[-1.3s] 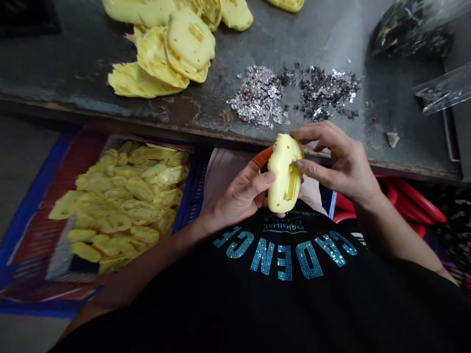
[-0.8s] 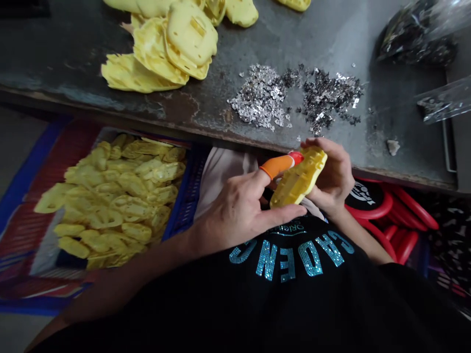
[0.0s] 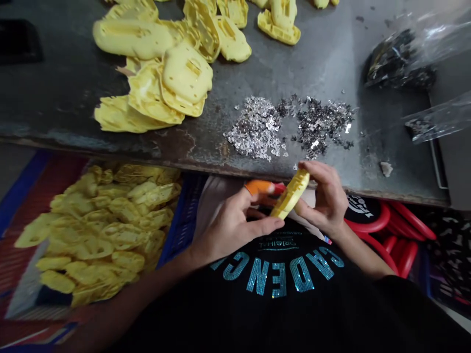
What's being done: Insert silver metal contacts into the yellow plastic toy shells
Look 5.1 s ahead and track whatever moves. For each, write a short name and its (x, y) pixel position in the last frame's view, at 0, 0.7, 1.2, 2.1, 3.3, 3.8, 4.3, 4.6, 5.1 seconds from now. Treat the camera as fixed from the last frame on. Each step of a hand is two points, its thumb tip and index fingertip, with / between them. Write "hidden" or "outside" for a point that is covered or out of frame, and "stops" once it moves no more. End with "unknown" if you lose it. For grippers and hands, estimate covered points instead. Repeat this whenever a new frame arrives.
yellow plastic toy shell: (291, 195) (241, 176) (254, 184) (266, 206) (282, 198) (152, 200) hidden hidden hidden
yellow plastic toy shell: (187, 74) (187, 74) (187, 74) (187, 74) (187, 74) (187, 74) (192, 76) (208, 52) (263, 213)
small silver metal contact: hidden hidden (303, 166) (279, 192) hidden hidden hidden hidden hidden
left hand: (283, 220)/(283, 187) (230, 186)/(241, 162) (240, 193)/(257, 171) (254, 198)/(281, 195) (277, 231)/(274, 191) (170, 213)/(160, 195) unknown
right hand: (291, 200)/(303, 163) (296, 153)/(296, 157) (303, 165)/(299, 166) (283, 199)/(279, 194) (282, 200)/(288, 168) (237, 122)/(220, 104) (208, 79)/(182, 56) (223, 94)/(231, 92) (332, 176)/(329, 175)

